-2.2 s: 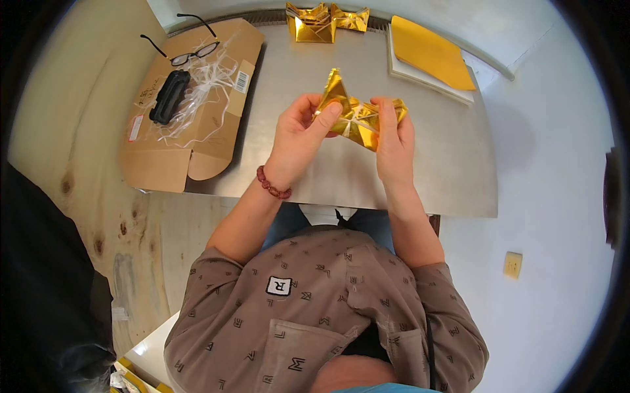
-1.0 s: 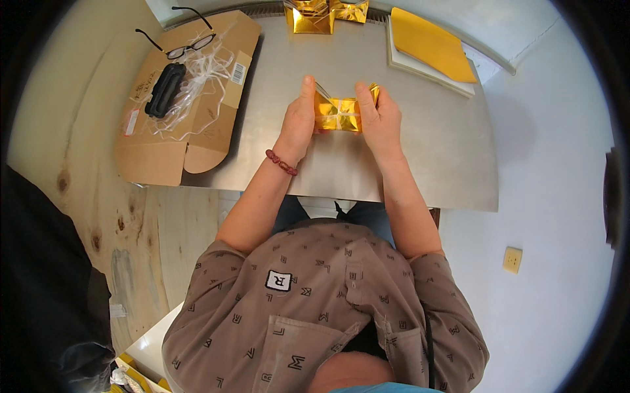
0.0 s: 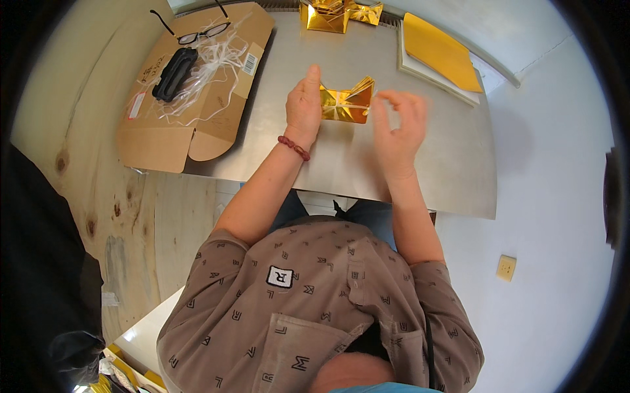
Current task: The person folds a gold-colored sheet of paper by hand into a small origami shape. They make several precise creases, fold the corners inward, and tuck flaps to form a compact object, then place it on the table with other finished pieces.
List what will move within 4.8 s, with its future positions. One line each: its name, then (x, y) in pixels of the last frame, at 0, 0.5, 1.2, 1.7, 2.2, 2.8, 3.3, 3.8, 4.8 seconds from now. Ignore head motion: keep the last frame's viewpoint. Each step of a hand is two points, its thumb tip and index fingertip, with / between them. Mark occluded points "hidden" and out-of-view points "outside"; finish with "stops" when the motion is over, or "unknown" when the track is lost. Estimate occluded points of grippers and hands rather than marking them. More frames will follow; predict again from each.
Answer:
folded gold origami piece: (345, 103) (345, 94) (370, 21) (365, 17) stops
left hand: (312, 66)/(319, 95) (314, 61)/(321, 77) (327, 82)/(323, 79) (329, 83)/(324, 81) (331, 85)/(327, 82) (335, 82)/(331, 78) (343, 108)/(342, 99) (157, 107)/(160, 102) (307, 158)/(306, 155)
right hand: (372, 103)/(383, 93) (357, 108)/(358, 96) (380, 33)/(383, 33) (370, 24)/(377, 30) (374, 27)/(385, 29) (382, 30)/(392, 22) (364, 101)/(362, 86) (361, 103)/(360, 91) (442, 82)/(443, 79)

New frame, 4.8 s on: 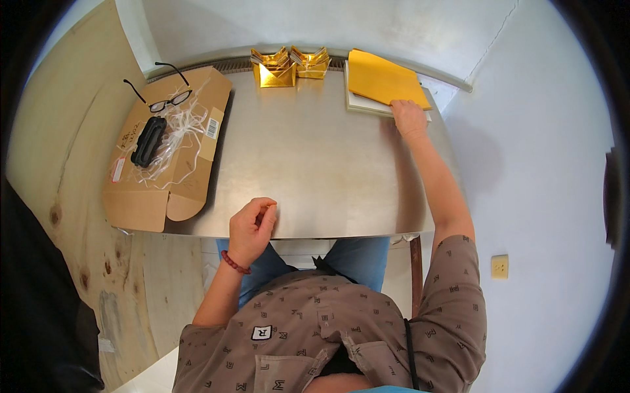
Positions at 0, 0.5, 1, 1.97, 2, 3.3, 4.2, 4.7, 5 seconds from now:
gold foil paper sheet: (386, 80) (387, 80) (363, 98) (336, 186) (336, 181) (343, 164) (312, 239) stops
left hand: (273, 209)/(273, 206) (272, 210)/(273, 207) (265, 208)/(267, 203) (324, 224)/(324, 217) (324, 217)/(324, 210) (310, 164)/(307, 155) (318, 199)/(321, 187) (312, 198)/(315, 193) (311, 199)/(315, 195)
right hand: (393, 110)/(394, 107) (392, 104)/(395, 104) (407, 120)/(401, 113) (375, 161)/(373, 151) (377, 161)/(375, 152) (385, 150)/(388, 130) (348, 206)/(351, 200) (343, 210)/(348, 205) (343, 210)/(349, 205)

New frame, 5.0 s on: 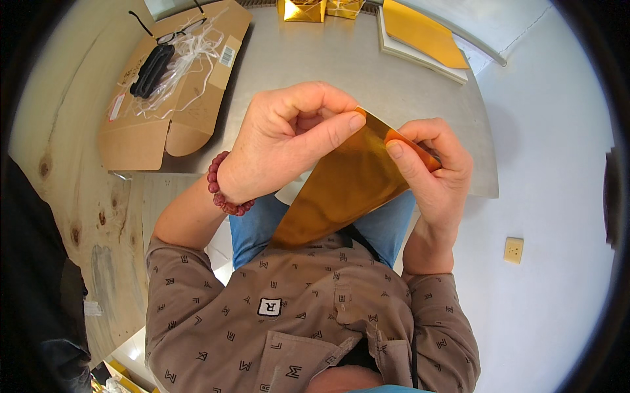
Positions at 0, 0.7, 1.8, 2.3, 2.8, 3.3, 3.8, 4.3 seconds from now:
gold foil paper sheet: (346, 179) (341, 176) (361, 154) (365, 159) (366, 158) (351, 180) (350, 175) (354, 182)
left hand: (352, 124)/(356, 121) (348, 113)/(349, 113) (324, 98)/(326, 92) (327, 101)/(330, 96) (341, 102)/(342, 98) (363, 119)/(359, 117) (361, 124)/(361, 119) (364, 131)/(365, 125)
right hand: (387, 144)/(395, 140) (385, 140)/(391, 134) (419, 117)/(412, 114) (432, 119)/(421, 121) (433, 119)/(425, 119) (392, 128)/(393, 116) (392, 122)/(393, 117) (391, 129)/(393, 120)

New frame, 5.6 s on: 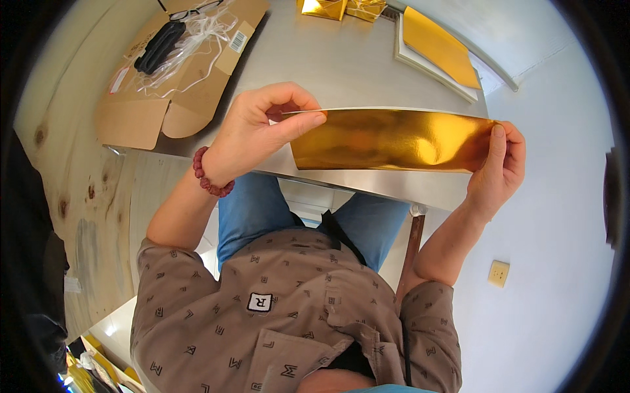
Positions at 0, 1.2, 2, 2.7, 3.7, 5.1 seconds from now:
gold foil paper sheet: (392, 140) (368, 122) (369, 123) (375, 125) (367, 125) (366, 123)
left hand: (318, 122)/(316, 118) (322, 93)/(310, 95) (342, 104)/(360, 106) (352, 127)/(352, 112) (344, 148)/(363, 104) (349, 137)/(356, 120)
right hand: (499, 128)/(495, 122) (422, 110)/(421, 112) (416, 110)/(418, 105) (341, 186)/(349, 147) (373, 119)/(380, 96) (350, 144)/(378, 98)

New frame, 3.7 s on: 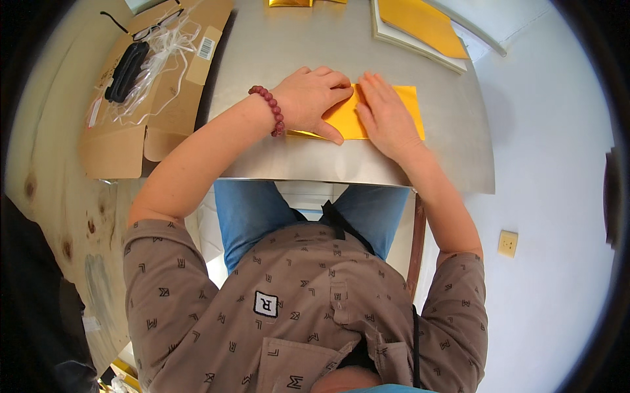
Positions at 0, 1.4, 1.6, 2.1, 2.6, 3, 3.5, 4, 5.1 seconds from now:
gold foil paper sheet: (354, 112) (353, 111) (348, 113) (339, 119) (334, 114) (354, 114) (352, 115) (354, 147) (346, 127)
left hand: (333, 139)/(347, 90) (337, 128)/(342, 109) (318, 138)/(329, 110) (307, 152)/(306, 104) (306, 149)/(305, 100) (299, 142)/(302, 97) (300, 151)/(306, 105) (295, 155)/(296, 142) (295, 149)/(310, 112)
right hand: (360, 104)/(364, 79) (339, 134)/(362, 82) (341, 139)/(362, 85) (344, 150)/(363, 88) (342, 147)/(362, 83) (320, 199)/(336, 140) (383, 174)/(404, 135) (432, 154)/(434, 147) (400, 136)/(402, 107)

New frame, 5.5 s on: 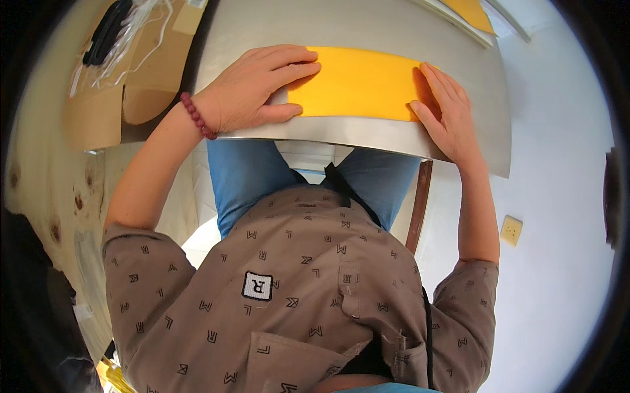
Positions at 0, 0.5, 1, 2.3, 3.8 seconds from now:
gold foil paper sheet: (358, 84) (373, 87) (359, 84) (365, 80) (358, 80)
left hand: (291, 104)/(313, 65) (286, 111)/(309, 69) (304, 99)/(321, 64) (295, 96)/(308, 57) (273, 111)/(287, 73)
right hand: (416, 99)/(423, 68) (342, 101)/(359, 62) (397, 89)/(414, 64) (377, 118)/(386, 76) (354, 98)/(359, 98)

